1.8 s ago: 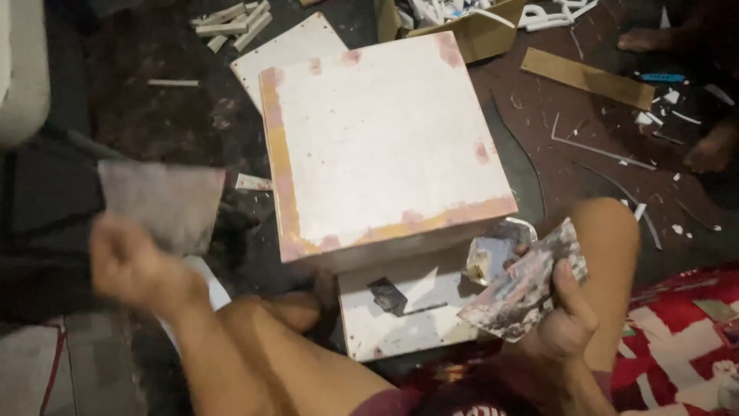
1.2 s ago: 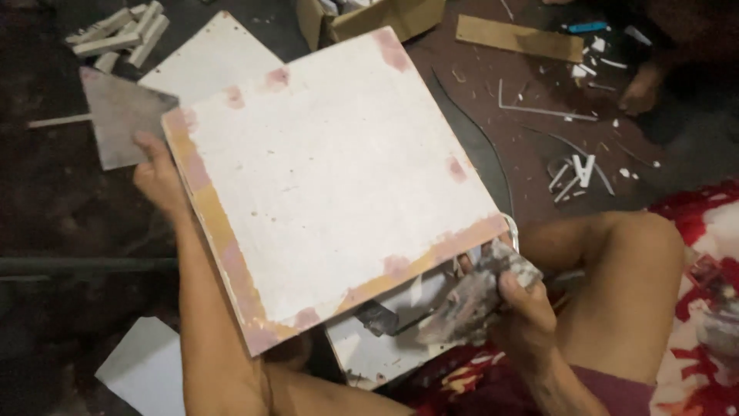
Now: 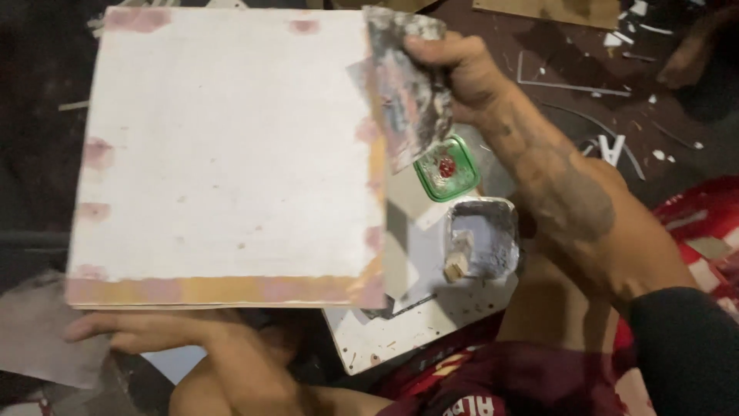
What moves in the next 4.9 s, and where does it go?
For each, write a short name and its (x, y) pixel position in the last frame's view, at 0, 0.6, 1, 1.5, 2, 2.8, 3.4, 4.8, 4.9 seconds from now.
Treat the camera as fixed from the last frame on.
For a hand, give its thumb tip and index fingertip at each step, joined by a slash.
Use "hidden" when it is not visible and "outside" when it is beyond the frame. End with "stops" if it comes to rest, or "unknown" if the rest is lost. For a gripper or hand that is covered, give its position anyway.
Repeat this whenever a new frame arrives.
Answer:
white wooden box with putty patches: (231, 159) (291, 158) (282, 156) (296, 139) stops
plain gray metal scraper: (48, 335) (137, 320) (122, 327) (110, 324) (293, 406) (423, 330) (412, 97) (415, 147) (419, 148)
putty-stained metal scraper: (406, 87) (404, 56) (410, 43) (524, 71) (494, 262) (489, 242) (521, 57) (531, 67) (515, 79)
left hand: (85, 336)/(112, 285) (162, 317)/(202, 284) (152, 333)/(204, 297) (136, 326)/(193, 303) outside/(254, 403) (406, 333)/(390, 282) (378, 124)/(385, 118) (439, 192)/(451, 134) (436, 186)/(452, 132)
right hand: (412, 51)/(393, 50) (401, 21)/(374, 18) (414, 3)/outside (559, 28)/(514, 11) (543, 243)/(511, 224) (494, 262)/(470, 223) (568, 31)/(538, 31) (564, 45)/(539, 60) (548, 52)/(515, 50)

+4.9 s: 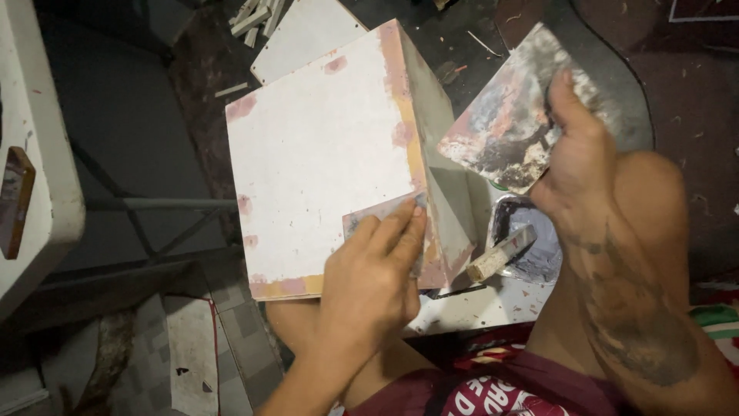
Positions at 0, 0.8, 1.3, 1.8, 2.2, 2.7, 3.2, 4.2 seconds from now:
white wooden box with putty patches: (344, 164) (339, 151) (346, 158) (344, 155) (343, 159) (344, 152) (311, 182) (311, 182)
plain gray metal scraper: (381, 229) (389, 214) (392, 219) (396, 201) (408, 211) (402, 232) outside (322, 408)
putty-stained metal scraper: (522, 113) (477, 152) (477, 156) (471, 167) (467, 167) (467, 167) (501, 155) (390, 370)
left hand: (399, 265)/(417, 208) (442, 236)/(422, 177) (433, 252)/(434, 196) (393, 217)/(391, 195) (408, 222)/(415, 193) (392, 247)/(416, 211) outside/(187, 402) outside/(322, 392)
right hand: (566, 76)/(525, 73) (497, 138)/(467, 132) (501, 138)/(461, 136) (494, 147)/(458, 143) (488, 148)/(449, 144) (488, 149)/(448, 148) (541, 140)/(506, 130) (395, 366)/(396, 345)

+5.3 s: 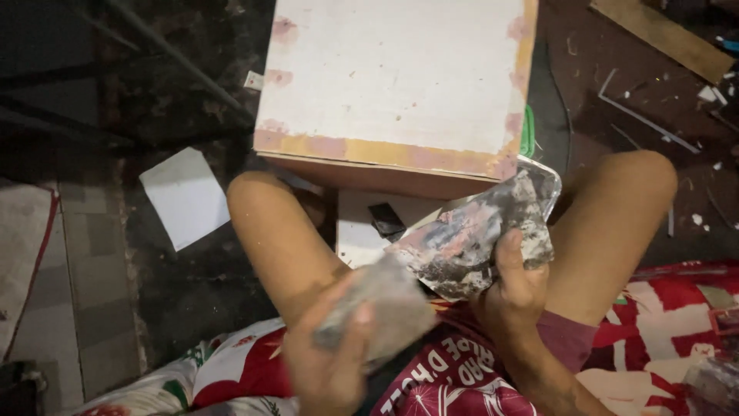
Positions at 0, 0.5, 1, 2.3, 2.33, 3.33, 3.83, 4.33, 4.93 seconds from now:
plain gray metal scraper: (375, 312) (392, 290) (362, 274) (424, 294) (431, 297) (594, 244) (640, 260) hidden hidden
putty-stained metal scraper: (476, 240) (467, 239) (439, 239) (473, 293) (484, 287) (601, 263) (639, 280) (618, 284) (600, 263)
left hand: (364, 319)/(352, 281) (381, 294)/(383, 254) (342, 279)/(344, 247) (427, 291)/(432, 258) (426, 294)/(433, 260) (339, 249)/(329, 226) (253, 218)/(243, 196) (335, 274)/(344, 272) (353, 222)/(350, 222)
right hand: (510, 238)/(496, 215) (472, 252)/(463, 277) (433, 252)/(420, 236) (483, 282)/(463, 252) (502, 279)/(483, 250) (626, 243)/(593, 247) (664, 262)/(636, 242) (638, 249)/(642, 230) (609, 231)/(571, 229)

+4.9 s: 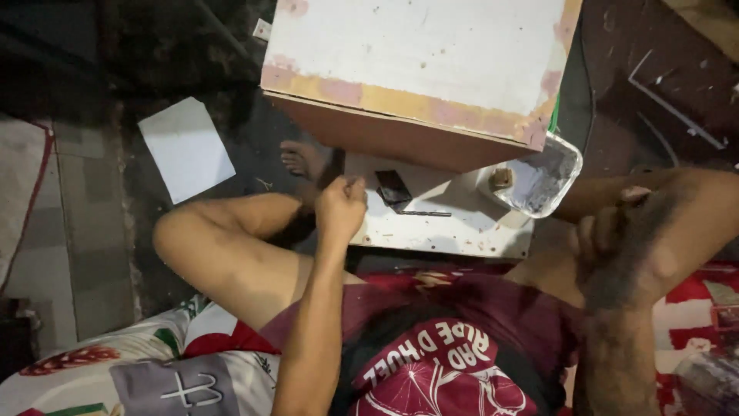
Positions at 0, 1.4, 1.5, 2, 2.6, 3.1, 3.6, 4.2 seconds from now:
white wooden box with putty patches: (418, 67) (418, 67) (418, 67) (418, 67) (418, 67) (455, 9) outside outside
putty-stained metal scraper: (635, 243) (491, 234) (491, 233) (485, 236) (481, 224) (482, 231) (477, 225) (476, 226)
small dark folded sandpaper: (393, 187) (252, 96) (253, 91) (254, 76) (259, 81) (268, 95) (295, 122) (269, 119)
left hand: (365, 185)/(362, 186) (263, 78)/(255, 82) (263, 77)/(254, 79) (265, 68)/(261, 67) (272, 70)/(273, 76) (282, 88)/(281, 90) (298, 105)/(290, 109) (304, 100)/(282, 102)
right hand: (653, 208)/(606, 206) (496, 179)/(492, 191) (496, 178)/(493, 198) (496, 180)/(492, 191) (506, 164)/(505, 200) (507, 173)/(514, 208) (501, 165)/(503, 199) (501, 164)/(498, 202)

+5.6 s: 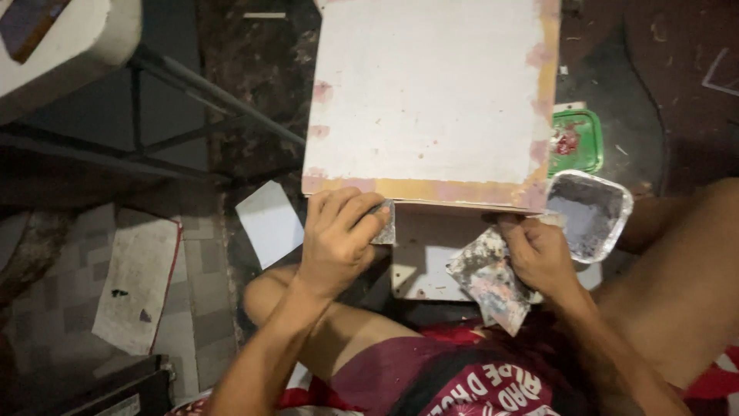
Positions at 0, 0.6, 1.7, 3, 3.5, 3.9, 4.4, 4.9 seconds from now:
white wooden box with putty patches: (433, 98) (429, 106) (444, 109) (422, 98) (412, 100) stops
putty-stained metal scraper: (491, 280) (492, 278) (494, 282) (490, 288) (490, 296) (437, 303) (359, 305) (407, 318)
small dark folded sandpaper: (382, 222) (231, 223) (322, 212) (401, 270) (436, 240) stops
left hand: (373, 216)/(389, 213) (250, 223)/(237, 205) (343, 204)/(334, 204) (408, 268)/(402, 262) (450, 262)/(424, 246) (445, 324)/(449, 321) (369, 324)/(366, 305) (412, 335)/(414, 325)
right hand: (509, 223)/(515, 254) (512, 228)/(518, 255) (519, 231)/(519, 251) (504, 234)/(512, 263) (505, 243)/(502, 262) (475, 277)/(466, 267) (531, 233)/(535, 211) (511, 228)/(517, 205)

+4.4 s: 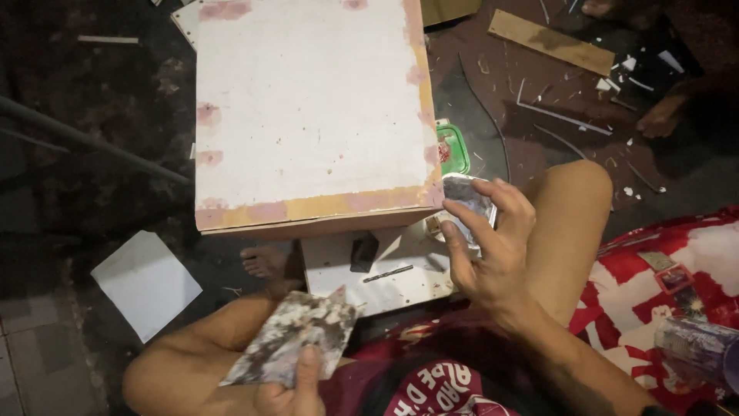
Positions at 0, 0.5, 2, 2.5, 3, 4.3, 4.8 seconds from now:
putty-stained metal scraper: (294, 341) (348, 340) (346, 317) (360, 307) (347, 287) (346, 278) (373, 268)
left hand: (309, 358)/(302, 338) (357, 356)/(356, 344) (354, 335)/(358, 324) (366, 321)/(368, 319) (356, 300)/(357, 304) (351, 289)/(355, 274) (356, 310)/(362, 304)
right hand: (447, 225)/(447, 204) (428, 224)/(431, 202) (455, 211)/(430, 199) (415, 217)/(411, 201) (486, 158)/(486, 142) (337, 262)/(345, 202) (213, 367)/(161, 359)

